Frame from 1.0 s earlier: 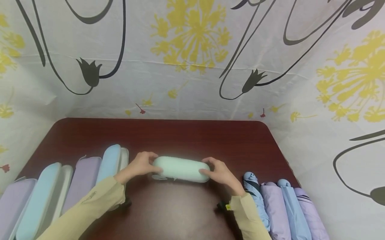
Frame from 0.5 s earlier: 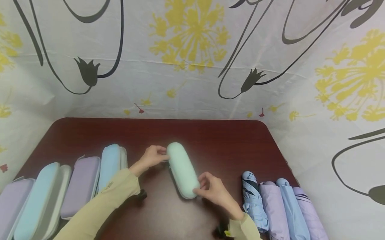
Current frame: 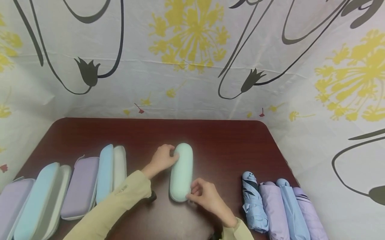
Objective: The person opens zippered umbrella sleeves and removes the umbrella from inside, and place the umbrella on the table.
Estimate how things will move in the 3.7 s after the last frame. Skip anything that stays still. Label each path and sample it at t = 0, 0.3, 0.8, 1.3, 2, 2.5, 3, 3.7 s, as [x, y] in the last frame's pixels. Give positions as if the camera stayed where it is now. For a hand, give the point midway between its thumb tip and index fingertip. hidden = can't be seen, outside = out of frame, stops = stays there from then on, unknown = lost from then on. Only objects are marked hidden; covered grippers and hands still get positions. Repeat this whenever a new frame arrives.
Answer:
mint green zippered umbrella case: [181, 172] [188, 172] [189, 170] [186, 172] [182, 172] [179, 170] [177, 170] hidden
left hand: [180, 152] [186, 165] [196, 177] [190, 178] [185, 176] [179, 174] [178, 174] unknown
right hand: [193, 191] [202, 178] [207, 175] [204, 174] [200, 173] [194, 168] [188, 173] unknown

